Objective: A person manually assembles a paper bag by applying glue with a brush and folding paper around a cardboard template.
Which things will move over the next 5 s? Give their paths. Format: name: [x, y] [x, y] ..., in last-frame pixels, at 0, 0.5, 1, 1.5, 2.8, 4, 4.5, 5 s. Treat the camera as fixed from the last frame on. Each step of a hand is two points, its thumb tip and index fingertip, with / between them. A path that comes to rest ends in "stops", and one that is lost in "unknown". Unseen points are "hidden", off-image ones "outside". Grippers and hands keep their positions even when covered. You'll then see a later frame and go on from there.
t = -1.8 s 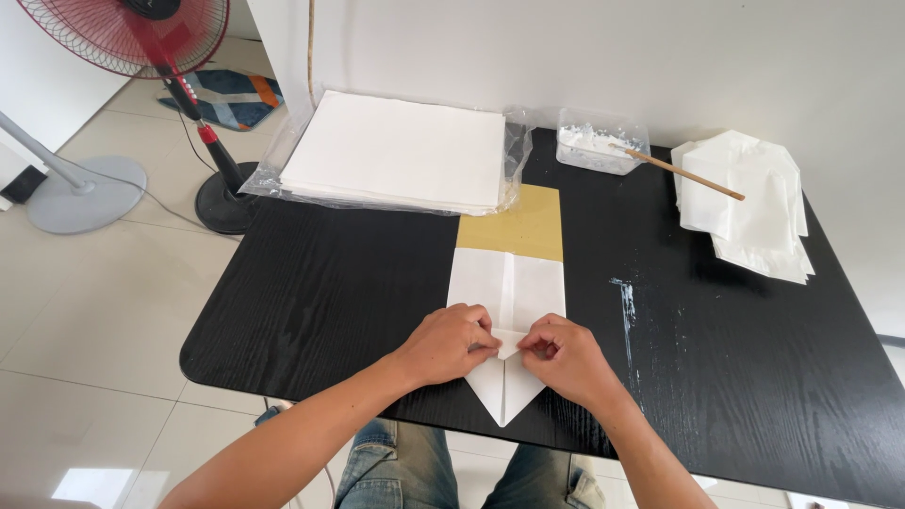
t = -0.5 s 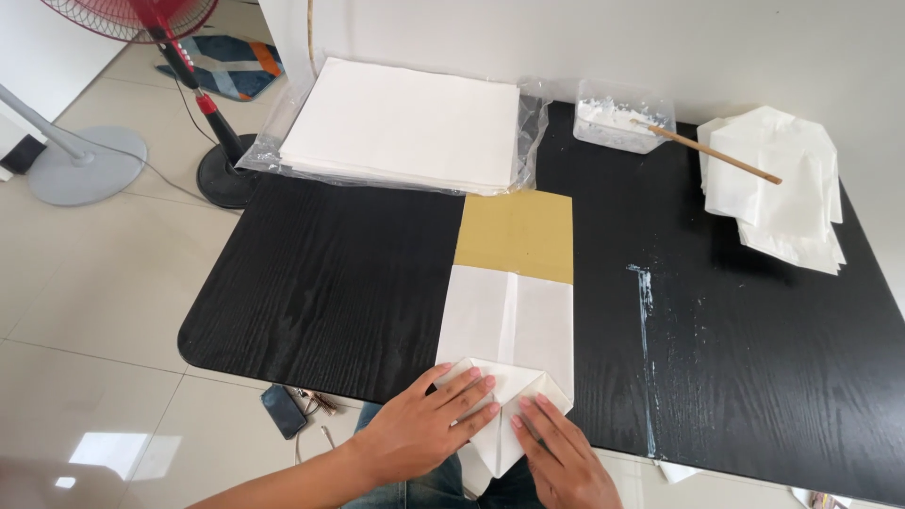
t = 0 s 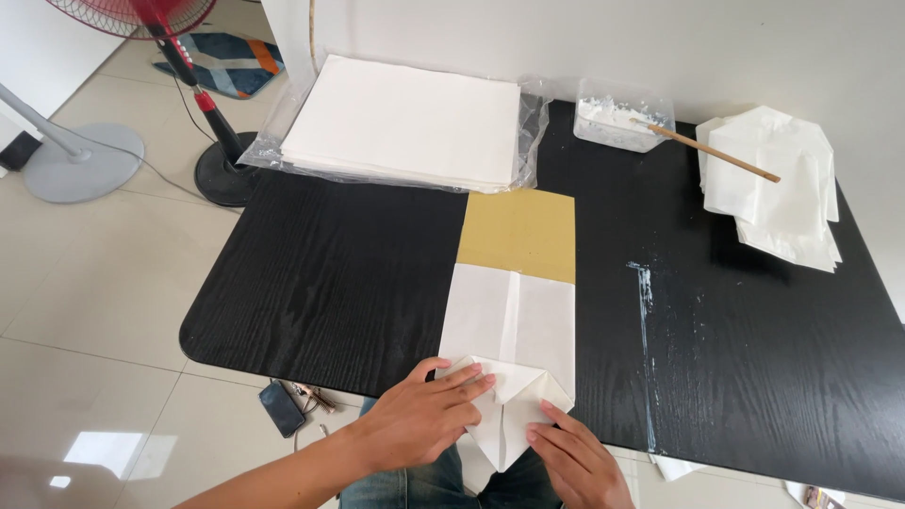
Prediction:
wooden-handled glue brush: [704, 148] [704, 148] [704, 148] [704, 148] [704, 148] [727, 266] [667, 305] [660, 310]
partly folded white paper bag: [508, 361] [509, 349] [509, 349] [509, 348] [522, 315] [517, 326] [515, 331] [514, 332]
left hand: [462, 430]/[464, 427] [482, 413]/[487, 384] [496, 397]/[506, 366] [478, 412]/[505, 362] [506, 361]/[521, 336] [500, 336]/[495, 327] [493, 334]/[508, 318] [491, 336]/[517, 286]
right hand: [535, 457]/[526, 439] [529, 432]/[544, 404] [517, 396]/[529, 379] [526, 412]/[530, 381] [670, 143]/[664, 147] [675, 273]/[671, 268] [579, 327]/[589, 321] [573, 327]/[585, 321]

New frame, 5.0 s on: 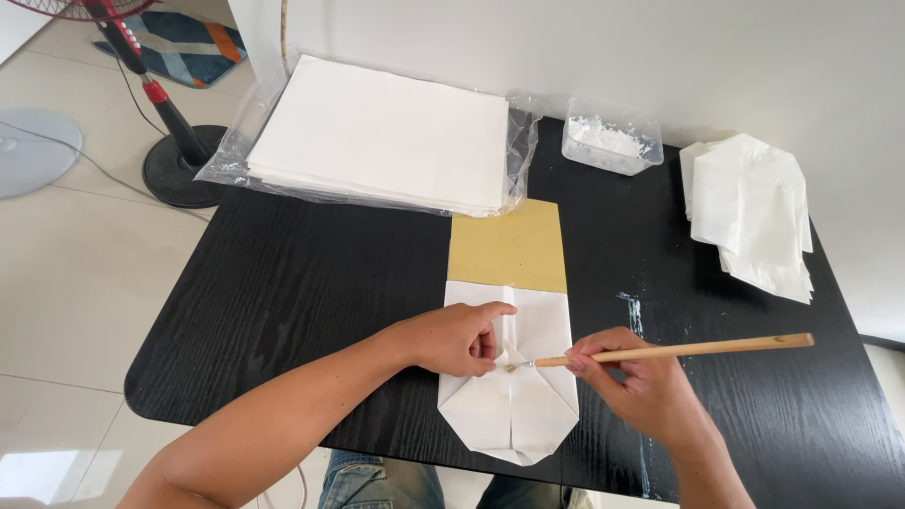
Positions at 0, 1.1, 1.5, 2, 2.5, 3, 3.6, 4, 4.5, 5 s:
wooden-handled glue brush: [662, 351] [698, 100] [697, 103] [698, 116] [767, 138] [725, 356] [679, 351] [693, 365] [701, 376] [691, 394]
partly folded white paper bag: [509, 368] [515, 338] [514, 340] [512, 338] [511, 352] [513, 361] stops
left hand: [486, 372]/[511, 317] [488, 362]/[507, 330] [488, 366]/[504, 330] [491, 365]/[504, 330] [484, 365]/[507, 328] [491, 358]/[514, 320] [489, 364]/[512, 318] [487, 361]/[510, 315] [485, 359]/[509, 315] [498, 356]/[513, 312]
right hand: [573, 366]/[585, 359] [656, 112]/[662, 117] [652, 115]/[657, 119] [657, 119]/[660, 124] [723, 119]/[722, 130] [625, 364]/[640, 356] [584, 352]/[598, 344] [606, 362]/[622, 362] [609, 364]/[623, 364] [598, 372]/[619, 377]

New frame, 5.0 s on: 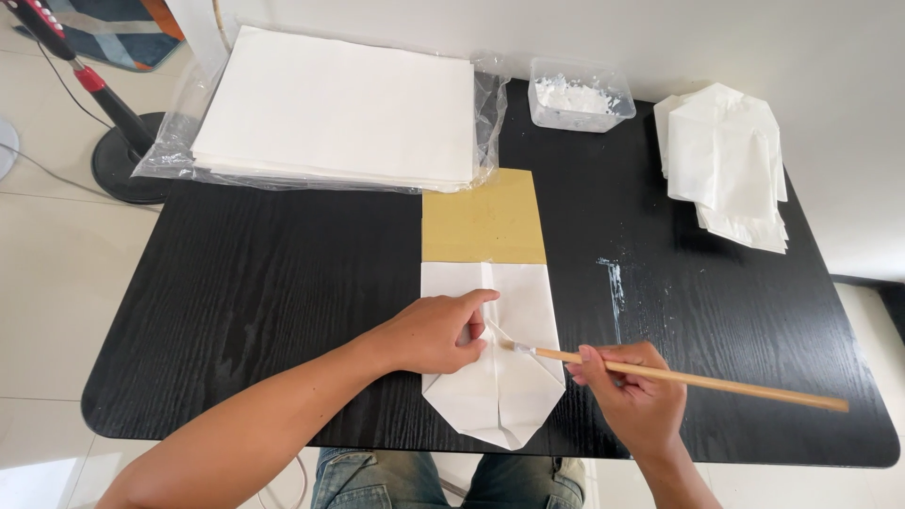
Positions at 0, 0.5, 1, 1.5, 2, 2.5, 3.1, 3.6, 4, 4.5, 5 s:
wooden-handled glue brush: [674, 375] [676, 385] [684, 391] [648, 386] [629, 386] [647, 392] [647, 370] [675, 360] [704, 349] stops
left hand: [478, 347]/[492, 300] [473, 346]/[493, 296] [473, 345]/[492, 294] [476, 345]/[491, 297] [478, 340]/[484, 297] [483, 300]/[482, 289] [485, 314]/[487, 298] [484, 307]/[487, 293] [484, 307]/[486, 293] [486, 309]/[487, 295] [483, 327]/[488, 294]
right hand: [581, 357]/[602, 360] [582, 359]/[608, 366] [587, 367]/[612, 372] [557, 374]/[579, 373] [536, 372]/[562, 371] [542, 375]/[569, 374] [550, 368]/[573, 363] [576, 365]/[596, 362] [600, 346]/[617, 341] stops

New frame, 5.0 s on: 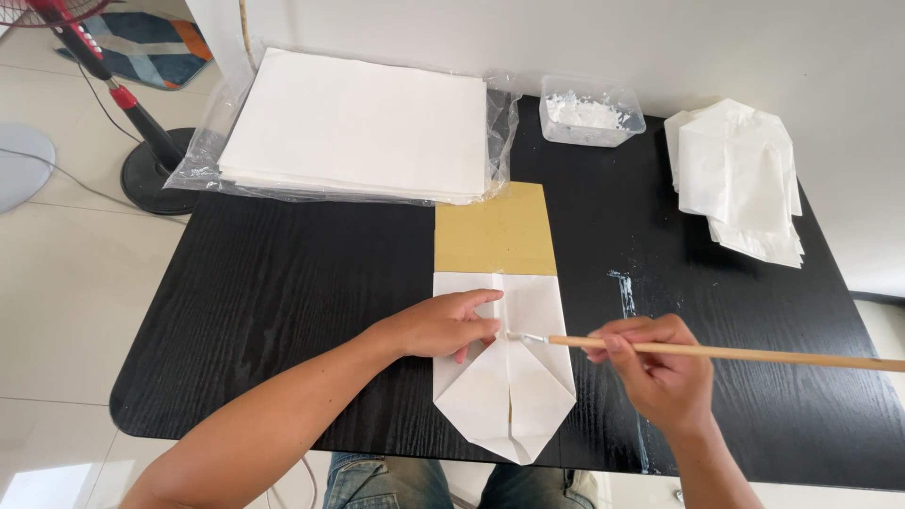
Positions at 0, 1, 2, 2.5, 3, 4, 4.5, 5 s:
wooden-handled glue brush: [710, 352] [737, 375] [608, 132] [619, 137] stops
partly folded white paper bag: [503, 363] [504, 362] [503, 334] [505, 356] [504, 361] [503, 372] [506, 366] [502, 353]
left hand: [493, 328]/[498, 298] [478, 348]/[500, 304] [487, 383]/[519, 344] [484, 376]/[513, 329] [477, 375]/[494, 310] [497, 470]/[495, 408] [503, 422]/[508, 358] [498, 402]/[498, 303]
right hand: [607, 342]/[628, 342] [646, 358]/[659, 362] [585, 136]/[595, 121] [625, 274]/[627, 255] [532, 384]/[525, 363] [545, 467]/[510, 414] [518, 415]/[531, 382] [604, 218]/[623, 209]

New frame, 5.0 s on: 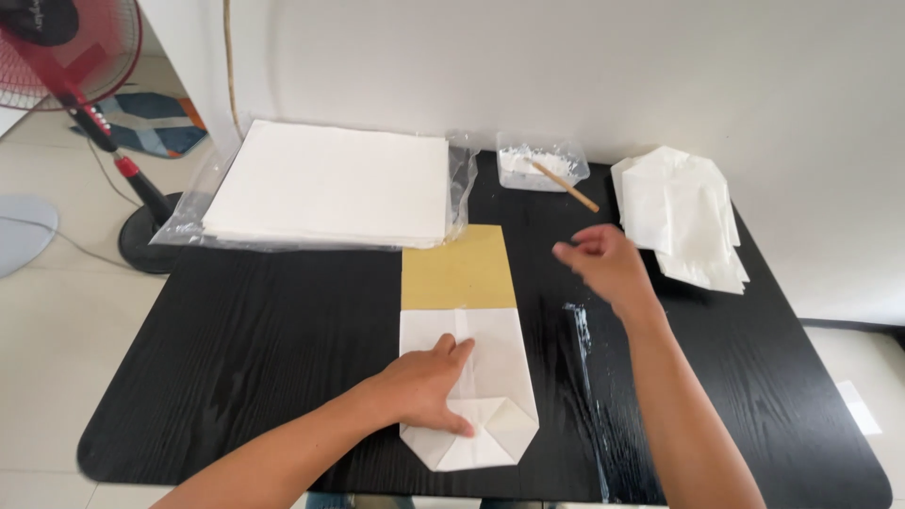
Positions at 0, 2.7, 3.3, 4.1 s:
wooden-handled glue brush: [561, 184] [651, 213] [677, 450] outside
partly folded white paper bag: [468, 387] [472, 407] [474, 406] [474, 393]
left hand: [464, 436]/[464, 340] [470, 465]/[466, 469] [466, 500]/[450, 492] [484, 495]/[473, 415]
right hand: [556, 256]/[574, 248] [648, 204]/[636, 206] [631, 445]/[629, 440] outside

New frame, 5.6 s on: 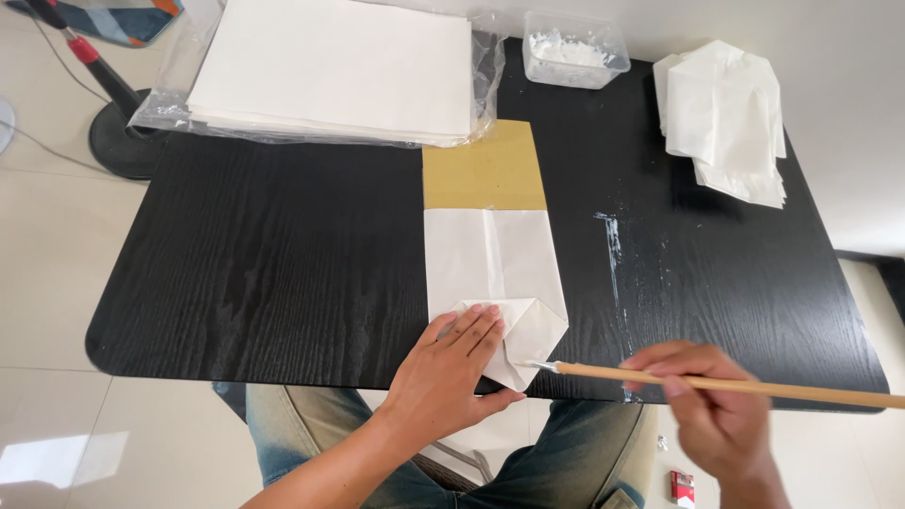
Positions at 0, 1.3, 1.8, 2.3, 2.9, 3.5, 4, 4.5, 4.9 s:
wooden-handled glue brush: [714, 385] [702, 342] [696, 337] [730, 389] [723, 419] [727, 422] [729, 427] [718, 447] [718, 412]
right hand: [663, 384]/[655, 376] [650, 345]/[645, 348] [643, 342]/[637, 343] [697, 388]/[697, 377] [666, 423]/[662, 416] [670, 428]/[664, 420] [653, 429]/[656, 422] [623, 436]/[626, 430] [636, 405]/[641, 393]

